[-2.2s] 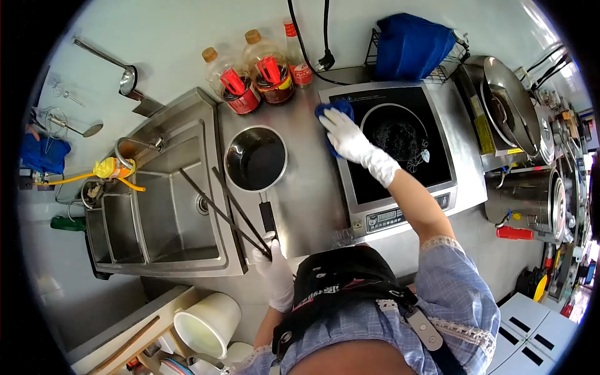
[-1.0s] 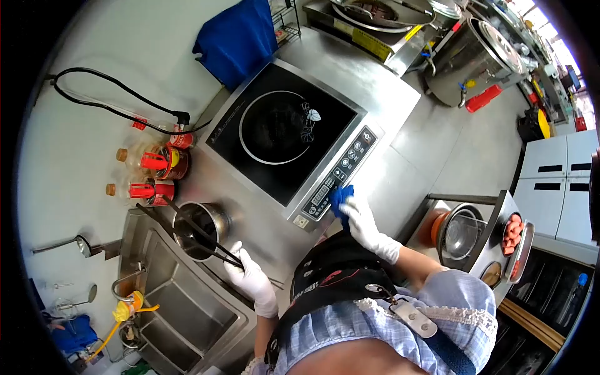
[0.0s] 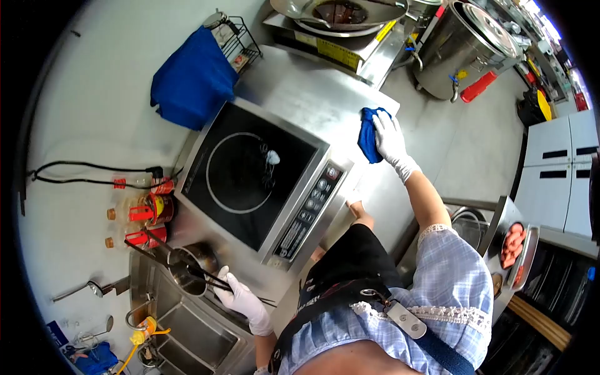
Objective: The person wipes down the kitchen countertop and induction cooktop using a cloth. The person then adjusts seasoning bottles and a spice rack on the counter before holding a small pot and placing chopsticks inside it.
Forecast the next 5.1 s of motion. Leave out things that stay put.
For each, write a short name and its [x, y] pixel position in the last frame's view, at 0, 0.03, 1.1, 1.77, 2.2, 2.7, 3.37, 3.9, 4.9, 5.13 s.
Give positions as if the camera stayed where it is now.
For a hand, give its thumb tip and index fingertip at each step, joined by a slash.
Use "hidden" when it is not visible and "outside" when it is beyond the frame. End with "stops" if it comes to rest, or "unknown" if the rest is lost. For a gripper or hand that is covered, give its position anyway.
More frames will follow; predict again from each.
small blue wiping cloth: [370, 134] [373, 128] [271, 56] [291, 60] [387, 106] [353, 91] [264, 44] [306, 55] [333, 80] [292, 59]
pair of long dark chopsticks: [192, 267] [191, 265] [194, 253] [196, 249] [190, 251] [198, 267] [205, 251] [198, 243] [198, 258] [200, 246]
left hand: [226, 275]/[224, 269] [227, 272]/[225, 266] [227, 244]/[223, 247] [231, 242]/[228, 246] [225, 250]/[224, 246] [226, 264]/[227, 259] [232, 237]/[233, 241] [228, 235]/[231, 235] [233, 249]/[233, 247] [224, 233]/[224, 231]
right hand: [379, 131]/[376, 116] [381, 125]/[379, 110] [268, 47]/[261, 42] [293, 53]/[284, 50] [387, 94]/[385, 93] [353, 105]/[351, 86] [262, 46]/[264, 45] [308, 57]/[311, 57] [324, 89]/[319, 75] [284, 65]/[279, 53]

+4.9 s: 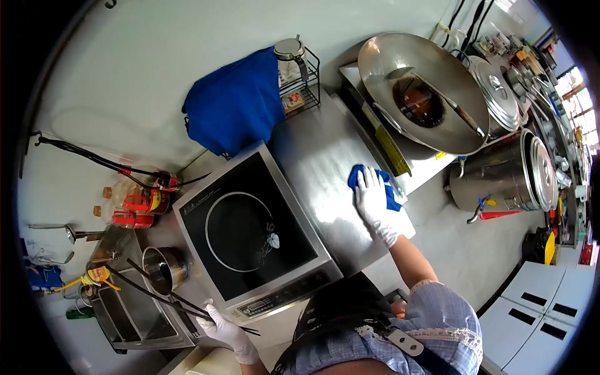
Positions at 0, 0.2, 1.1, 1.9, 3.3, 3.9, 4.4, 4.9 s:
small blue wiping cloth: [371, 185] [347, 133] [331, 108] [322, 193] [328, 132] [330, 180] [316, 197] [284, 224]
pair of long dark chopsticks: [176, 300] [182, 295] [177, 301] [174, 320] [187, 311] [194, 297] [194, 295] [191, 304]
black and steel induction cooktop: [248, 232] [248, 232] [248, 232] [248, 232] [248, 232] [248, 232] [247, 230] [243, 248]
left hand: [208, 307]/[209, 303] [206, 294]/[206, 290] [208, 305]/[205, 301] [202, 322]/[202, 318] [207, 312]/[210, 309] [214, 306]/[217, 304] [213, 304]/[218, 304] [212, 315]/[218, 316]
right hand: [358, 188]/[361, 171] [335, 135]/[338, 119] [333, 117]/[329, 105] [324, 222]/[307, 214] [337, 141]/[329, 129] [346, 196]/[336, 184] [323, 196]/[317, 186] [279, 231]/[288, 212]

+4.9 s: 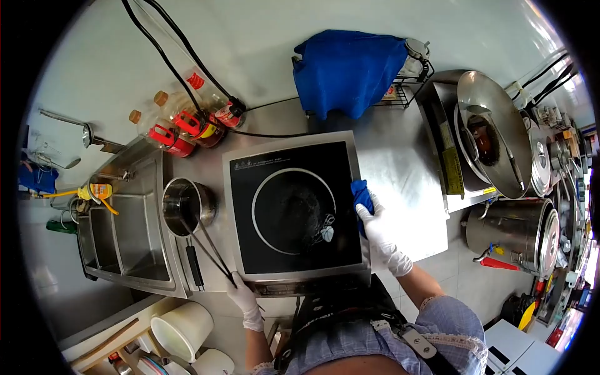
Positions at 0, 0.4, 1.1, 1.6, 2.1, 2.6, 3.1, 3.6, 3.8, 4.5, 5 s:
small blue wiping cloth: [362, 200] [352, 216] [237, 142] [271, 118] [308, 132] [332, 123] [338, 150] [316, 135] [366, 122] [399, 121] [322, 123]
pair of long dark chopsticks: [213, 255] [201, 278] [206, 285] [204, 284] stops
black and steel induction cooktop: [295, 211] [275, 234] [272, 227] stops
left hand: [234, 273]/[239, 275] [226, 294]/[228, 293] [231, 299]/[232, 298] [228, 296]/[232, 298] [229, 297]/[233, 297] [229, 296]/[231, 296] [230, 296]/[233, 295] [229, 296]/[230, 296] stops
right hand: [358, 205]/[367, 190] [350, 207]/[351, 197] [249, 152]/[232, 150] [269, 128]/[265, 110] [319, 150]/[304, 143] [337, 132]/[333, 120] [344, 142]/[338, 130] [327, 138]/[319, 126] [372, 129]/[369, 117] [391, 122]/[396, 114] [325, 135]/[322, 123]

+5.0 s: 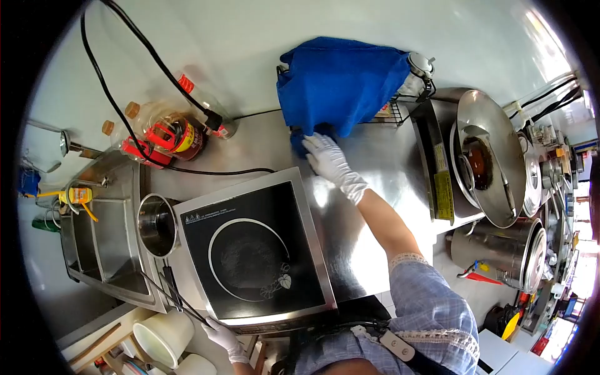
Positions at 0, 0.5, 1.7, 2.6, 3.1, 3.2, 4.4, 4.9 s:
small blue wiping cloth: [307, 141] [366, 137] [247, 134] [252, 145] [255, 158] [268, 173] [250, 176] [255, 130]
pair of long dark chopsticks: [180, 301] [180, 300] [182, 301] [241, 267] [243, 266] [244, 266] [237, 271] [244, 264]
left hand: [206, 317]/[205, 315] [208, 318]/[210, 317] [207, 320]/[211, 319] [231, 295]/[214, 280] [234, 285]/[224, 267] [234, 285]/[224, 267] [226, 287]/[209, 264] [171, 97]/[162, 90]
right hand: [310, 155]/[307, 140] [362, 150]/[365, 137] [255, 142]/[246, 133] [264, 155]/[248, 141] [258, 161]/[250, 146] [272, 175]/[261, 158] [245, 180]/[243, 161] [263, 145]/[256, 121]

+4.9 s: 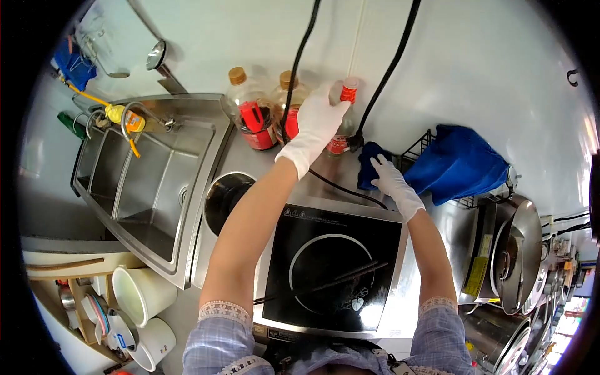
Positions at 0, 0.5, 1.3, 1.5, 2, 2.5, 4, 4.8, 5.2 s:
small blue wiping cloth: [371, 164] [342, 165] [355, 162] [370, 171] [376, 184] [405, 205] [454, 251] stops
large blue cloth: [457, 165] [457, 165] [457, 165] [457, 165] [457, 165] [457, 165] [460, 286] [420, 201] [459, 222]
clear glass bottle with red cap and label: [342, 120] [352, 95] [337, 100] [340, 110] [341, 125] stops
left hand: [347, 101]/[333, 85] [370, 58]/[352, 56] [350, 71]/[341, 68] [353, 85]/[340, 82] [356, 96]/[341, 92] [344, 132]/[335, 117] [472, 303]/[474, 290] [425, 151]/[414, 146] [430, 153]/[425, 155]
right hand: [373, 182]/[375, 157] [351, 177]/[341, 163] [360, 160]/[359, 157] [377, 168]/[374, 165] [381, 184]/[383, 177] [410, 211]/[405, 201] [460, 286]/[467, 260] [403, 215]/[408, 198] [464, 222]/[469, 213]

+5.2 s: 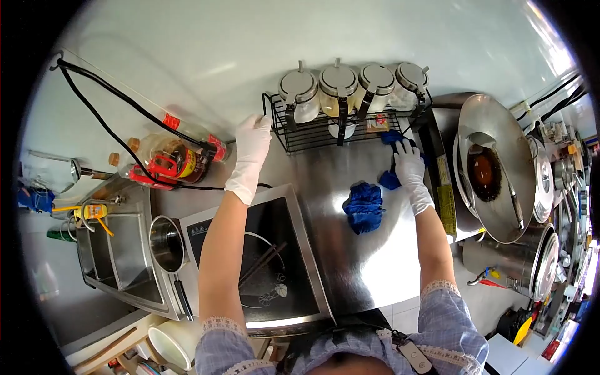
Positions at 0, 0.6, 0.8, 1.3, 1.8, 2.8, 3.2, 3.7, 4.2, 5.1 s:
small blue wiping cloth: [364, 207] [364, 207] [364, 207] [361, 214] [318, 165] [327, 198] [313, 175] hidden hidden hidden
large blue cloth: [395, 157] [333, 168] [345, 162] [350, 203] [339, 237] [337, 242] [334, 241] [343, 209] [310, 174] [308, 172]
left hand: [269, 117]/[271, 121] [269, 116]/[270, 121] [269, 116]/[269, 120] [336, 202]/[336, 179] [354, 265]/[352, 252] [353, 268]/[353, 258] [358, 258]/[358, 251] [355, 229]/[352, 218] [348, 265]/[346, 249] [291, 283]/[290, 268]
right hand: [396, 156]/[399, 142] [322, 183]/[313, 167] [331, 177]/[326, 160] [370, 208]/[365, 196] [318, 164]/[313, 156] [328, 207]/[327, 187] [305, 186]/[295, 174] [370, 197]/[365, 178] [303, 178]/[300, 158] [295, 184]/[290, 163]

